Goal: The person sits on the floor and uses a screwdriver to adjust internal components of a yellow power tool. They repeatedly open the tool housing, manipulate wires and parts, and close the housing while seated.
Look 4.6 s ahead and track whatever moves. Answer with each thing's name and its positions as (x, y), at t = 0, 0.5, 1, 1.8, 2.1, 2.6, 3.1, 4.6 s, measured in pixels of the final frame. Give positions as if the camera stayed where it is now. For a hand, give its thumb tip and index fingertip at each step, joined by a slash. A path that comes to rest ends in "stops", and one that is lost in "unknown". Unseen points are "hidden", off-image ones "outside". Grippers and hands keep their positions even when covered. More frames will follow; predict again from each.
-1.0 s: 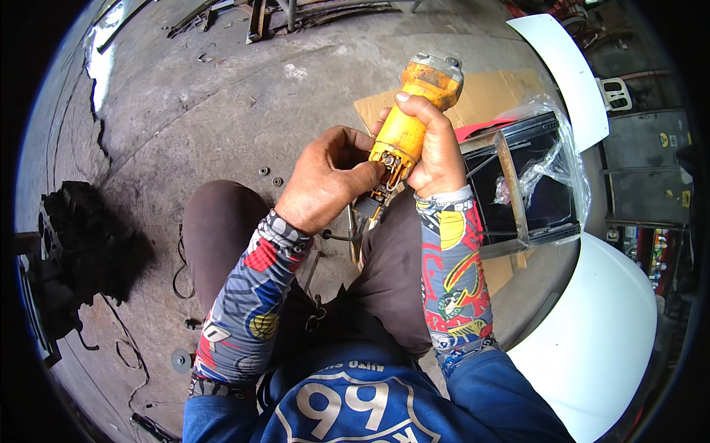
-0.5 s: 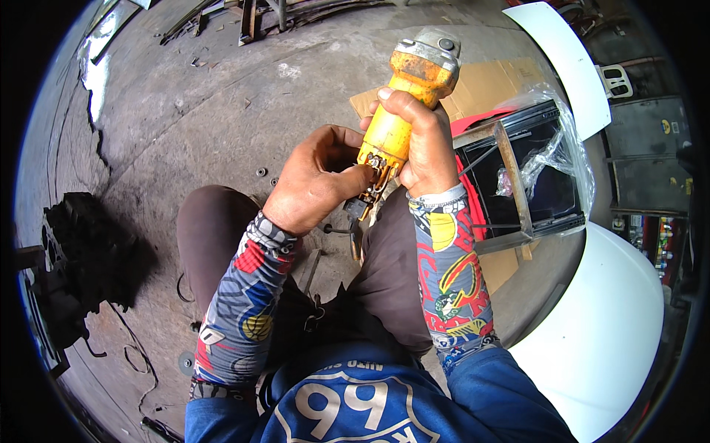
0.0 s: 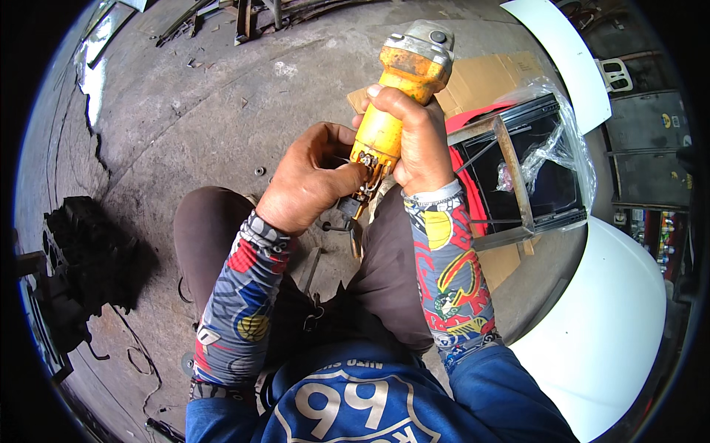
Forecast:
yellow angle grinder: (389, 112) (388, 112) (386, 113) (395, 110) (408, 110) (411, 103) (413, 99) (401, 99)
left hand: (365, 169)/(359, 144) (357, 171)/(359, 141) (356, 166)/(353, 144) (344, 151)/(352, 138) (351, 150)/(350, 141) (365, 164)/(354, 143) (362, 164)/(355, 146) (356, 152)/(349, 144)
right hand: (377, 87)/(377, 87) (375, 86)/(375, 87) (370, 86)/(373, 87) (387, 82)/(384, 84) (406, 80)/(394, 84) (414, 81)/(392, 79) (416, 79)/(397, 75) (390, 78)/(396, 73)

